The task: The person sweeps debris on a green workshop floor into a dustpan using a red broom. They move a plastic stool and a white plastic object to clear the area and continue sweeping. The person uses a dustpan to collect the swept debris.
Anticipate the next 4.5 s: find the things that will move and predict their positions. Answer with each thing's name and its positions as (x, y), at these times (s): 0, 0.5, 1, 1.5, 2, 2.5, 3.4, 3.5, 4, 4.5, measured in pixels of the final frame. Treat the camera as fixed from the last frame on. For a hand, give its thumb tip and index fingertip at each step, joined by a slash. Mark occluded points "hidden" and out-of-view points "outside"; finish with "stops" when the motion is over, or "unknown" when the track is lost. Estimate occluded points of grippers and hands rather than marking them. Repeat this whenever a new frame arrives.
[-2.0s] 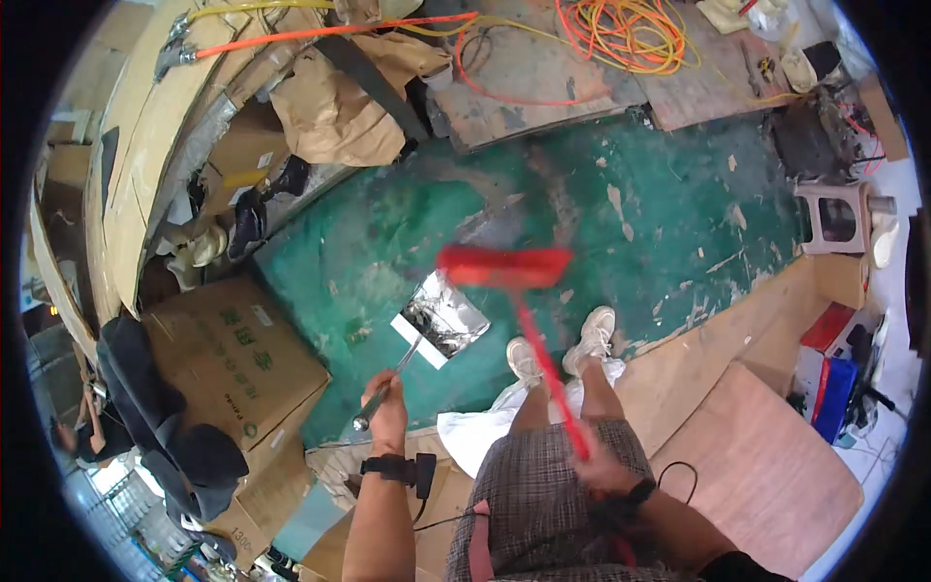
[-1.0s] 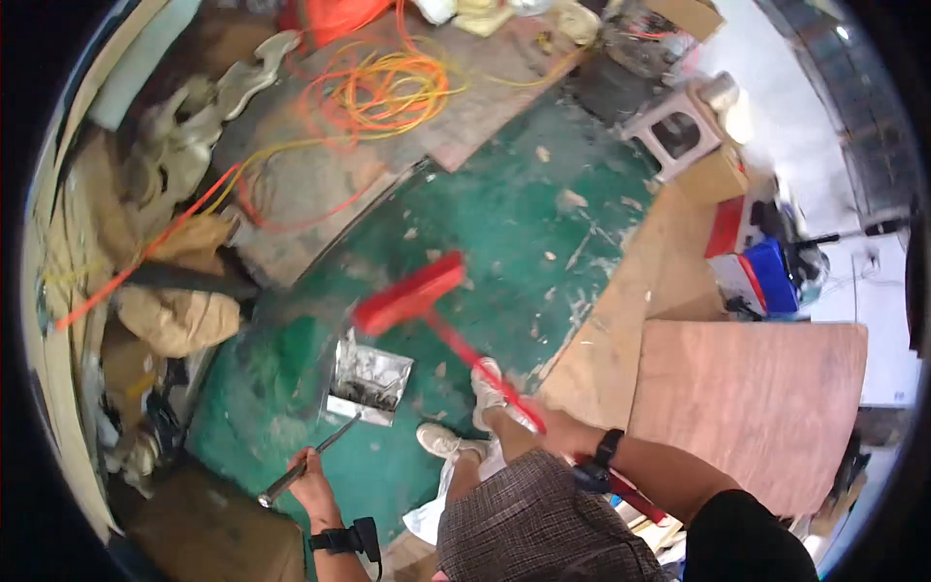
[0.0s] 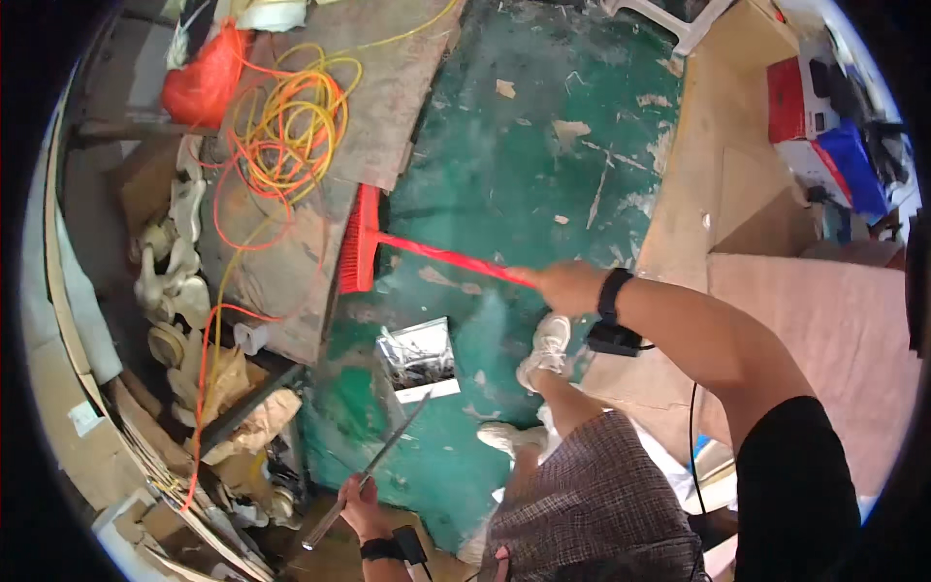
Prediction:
red broom: (384, 239) (429, 321) (776, 129) (677, 45) (706, 86) (760, 140) (784, 64) (784, 64) (779, 93) (786, 79)
long-handled metal dustpan: (417, 359) (443, 327) (514, 174) (500, 154) (547, 100) stops
beige plastic stool: (672, 17) (672, 17) (672, 17) (672, 17) (672, 17) outside outside outside (638, 12) (628, 41)
cream foam bicycle saddle: outside outside outside outside outside outside outside outside outside (739, 1)
yellowish translucent plastic jug: hidden hidden outside outside outside outside outside outside (785, 13) (785, 13)
left hand: (351, 481)/(354, 478) (349, 453)/(351, 447) (376, 241)/(378, 233) (375, 188)/(368, 189) (600, 39)/(600, 53) outside outside/(655, 1) outside/(657, 3) (658, 10)/(666, 24) (647, 44)/(657, 56)
right hand: (556, 305)/(514, 275) (607, 471)/(592, 423) (760, 248)/(767, 229) (774, 222)/(768, 187) (814, 233)/(805, 205) (834, 255)/(833, 254) (787, 26)/(785, 25) (794, 30)/(794, 28) (825, 145)/(820, 143) (848, 155)/(836, 154)

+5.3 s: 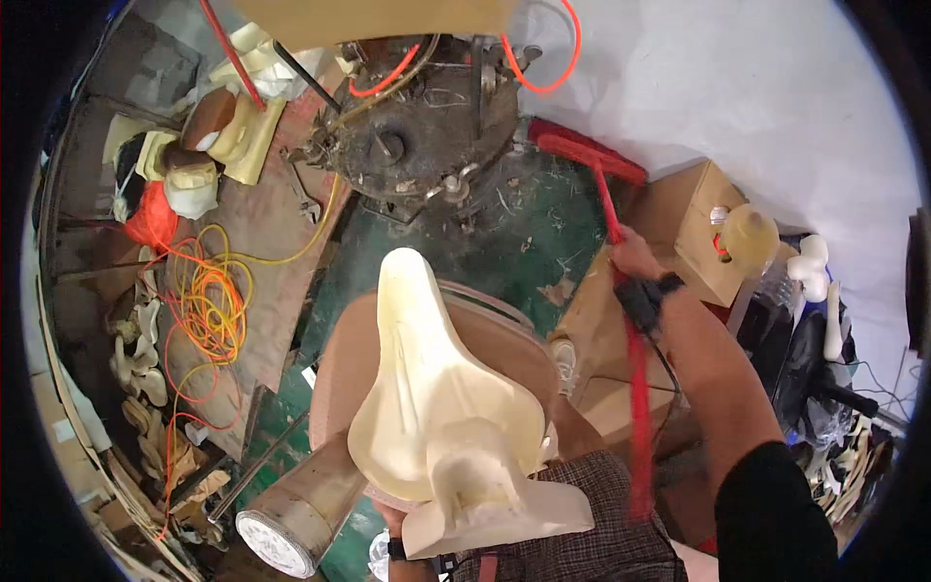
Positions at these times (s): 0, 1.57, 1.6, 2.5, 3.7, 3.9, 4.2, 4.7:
red broom: (599, 175) (645, 413) (646, 411) (646, 396) (637, 349) (642, 350) (632, 369) (648, 403)
beige plastic stool: hidden hidden hidden hidden (580, 184) (589, 186) (595, 217) (586, 252)
cream foam bicycle saddle: hidden hidden hidden hidden (616, 151) (631, 174) (668, 222) (664, 288)
cream foam bicycle saddle: hidden hidden hidden hidden (663, 239) (675, 259) (704, 317) hidden
steel tumbler with lid: hidden hidden hidden hidden (519, 125) (562, 129) (609, 137) (609, 137)
right hand: (608, 245)/(603, 232) (656, 465)/(654, 439) (656, 464)/(654, 439) (665, 474)/(656, 440) (659, 468)/(653, 440) (655, 468)/(651, 435) (638, 468)/(639, 434) (637, 465)/(641, 431)

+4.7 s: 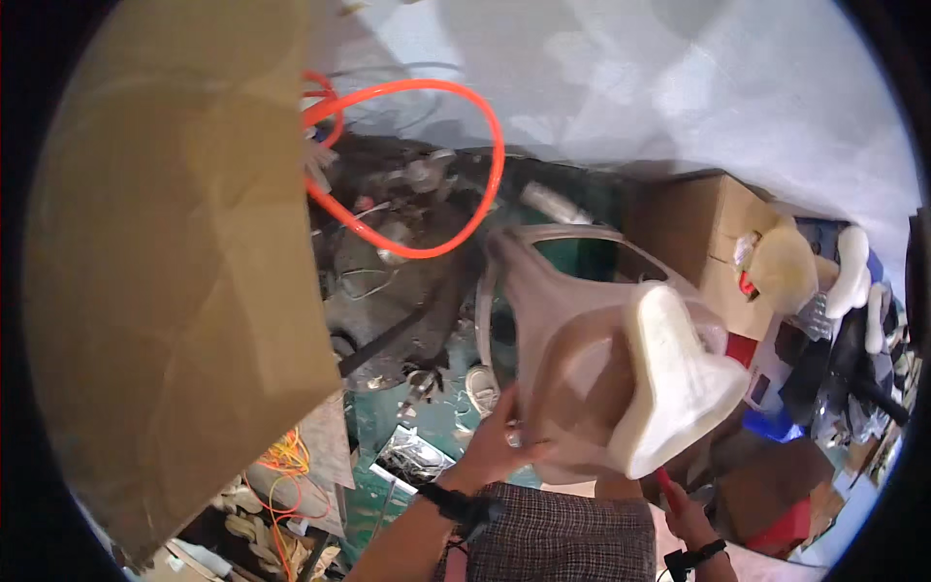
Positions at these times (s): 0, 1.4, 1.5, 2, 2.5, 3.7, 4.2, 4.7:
red broom: (665, 483) (792, 441) (804, 435) stops
beige plastic stool: (582, 349) (570, 340) (575, 331) (571, 331) (567, 324) (579, 326) (660, 392) (660, 392)
cream foam bicycle saddle: (672, 381) (586, 409) (581, 409) (601, 390) (573, 393) (596, 392) (649, 403) (649, 403)
steel tumbler with lid: (554, 204) (554, 204) (554, 204) (554, 204) (569, 223) (576, 200) (755, 238) (763, 364)
left hand: (552, 446)/(523, 385) (485, 444)/(461, 413) (487, 438)/(468, 410) (491, 433)/(466, 397) (484, 444)/(464, 414) (490, 425)/(469, 392) (604, 399)/(567, 336) (724, 388)/(739, 323)
right hand: (669, 514)/(672, 482) (575, 247)/(579, 222) (572, 243)/(577, 216) (589, 226)/(603, 217) (574, 215)/(566, 229) (578, 236)/(580, 211) (744, 307)/(757, 264) (808, 401)/(825, 330)

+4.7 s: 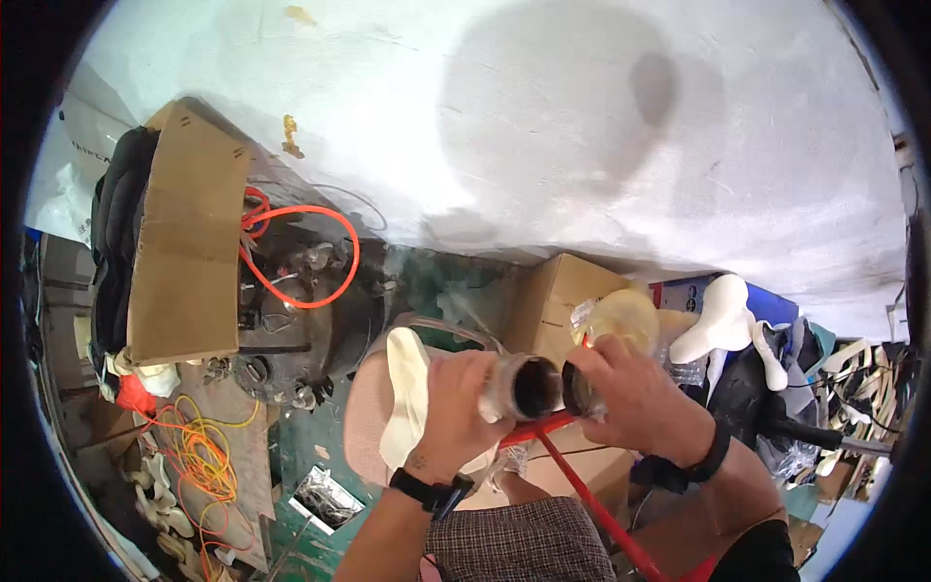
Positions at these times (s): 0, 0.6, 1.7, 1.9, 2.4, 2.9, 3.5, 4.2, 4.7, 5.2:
red broom: (550, 445) (550, 445) (550, 445) (550, 445) (551, 457) (547, 533) outside outside (518, 561) (485, 496)
beige plastic stool: (400, 400) (400, 400) (400, 400) (426, 408) (437, 415) (461, 474) (612, 557) (616, 538) (618, 526) (604, 523)
cream foam bicycle saddle: (412, 400) (412, 400) (412, 400) (434, 417) (432, 432) (456, 513) (621, 576) (660, 556) (659, 548) (664, 542)
steel tumbler with lid: (515, 387) (619, 407) (605, 254) stops
left hand: (511, 415)/(500, 359) (588, 435)/(599, 383) (309, 444)/(301, 433) (331, 408)/(341, 410) (338, 397)/(355, 395) (339, 452)/(358, 454) (547, 515)/(553, 514) (594, 511)/(594, 512) (620, 489)/(608, 490) (593, 484)/(589, 476)
right hand: (582, 424)/(573, 358) (636, 426)/(646, 361) (606, 341)/(615, 295) (586, 461)/(600, 426) (576, 551)/(591, 524) outside outside outside outside outside

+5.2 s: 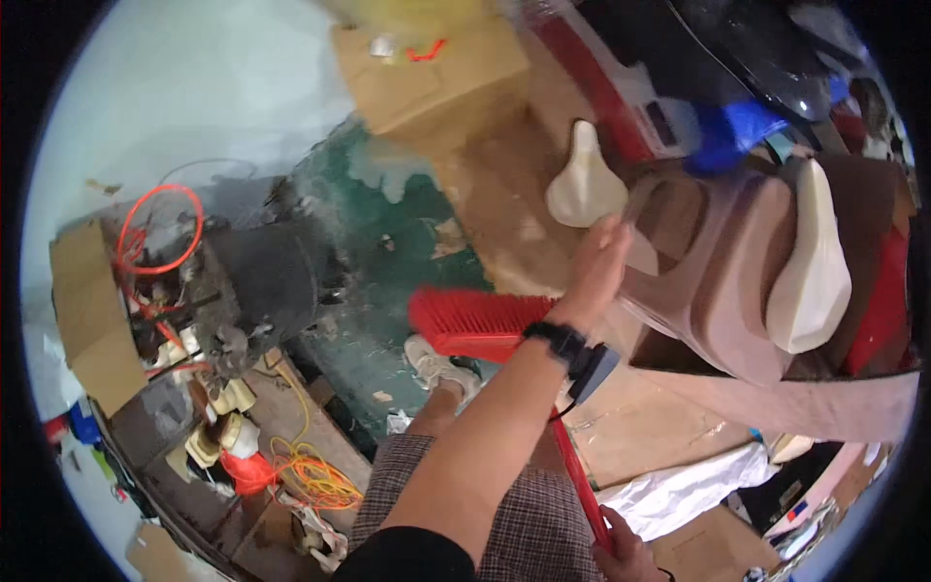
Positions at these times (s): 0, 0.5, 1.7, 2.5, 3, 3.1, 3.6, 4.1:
red broom: (509, 335) (465, 317) (271, 267) (300, 196) (325, 324) (295, 282) (324, 347) (330, 323)
long-handled metal dustpan: (405, 443) (405, 443) (416, 427) (397, 309) (418, 308) (405, 289) (417, 310) (411, 301)
left hand: (624, 227)/(620, 223) (382, 491)/(387, 485) (370, 543)/(377, 537) (321, 412)/(336, 415) (303, 328)/(325, 341) (307, 336)/(327, 350) (310, 346)/(334, 363) (332, 354)/(342, 357)
right hand: (596, 547)/(606, 506) (621, 458)/(620, 424) (444, 331)/(417, 291) (445, 244)/(428, 212) (508, 449)/(503, 406) (492, 392)/(466, 350) (508, 470)/(503, 423) (504, 447)/(501, 403)

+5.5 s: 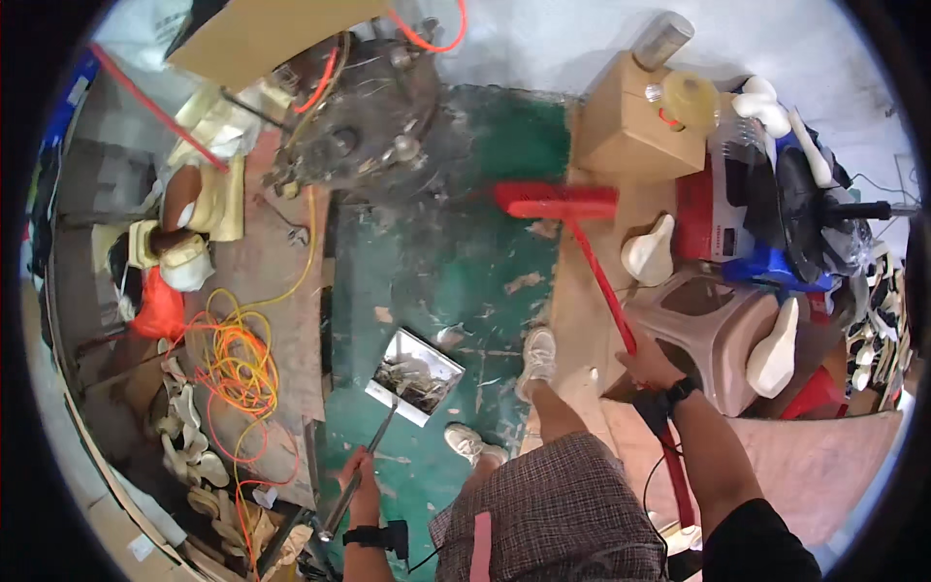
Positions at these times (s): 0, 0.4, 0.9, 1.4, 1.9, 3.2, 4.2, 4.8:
red broom: (573, 226) (365, 321) (472, 342) (406, 463) (431, 393) (583, 438) (587, 383) (614, 475)
long-handled metal dustpan: (416, 375) (391, 419) (376, 443) (380, 454) (389, 453) (397, 458) (496, 459) hidden
beige plastic stool: (706, 335) (706, 335) (706, 335) (706, 335) (706, 335) (706, 335) (719, 353) (700, 368)
cream foam bicycle saddle: (774, 352) (774, 352) (774, 352) (774, 352) (774, 352) (774, 352) (763, 357) (747, 365)
left hand: (367, 458)/(367, 453) (356, 506)/(357, 498) (349, 516)/(350, 511) (355, 494)/(354, 491) (352, 486)/(355, 486) (347, 518)/(343, 511) (672, 335)/(683, 335) (603, 400)/(604, 371)
right hand: (621, 360)/(624, 326) (488, 404)/(476, 378) (568, 446)/(567, 420) (487, 540)/(481, 514) (485, 476)/(478, 451) (569, 524)/(586, 499) (574, 527)/(586, 502) (620, 521)/(630, 495)

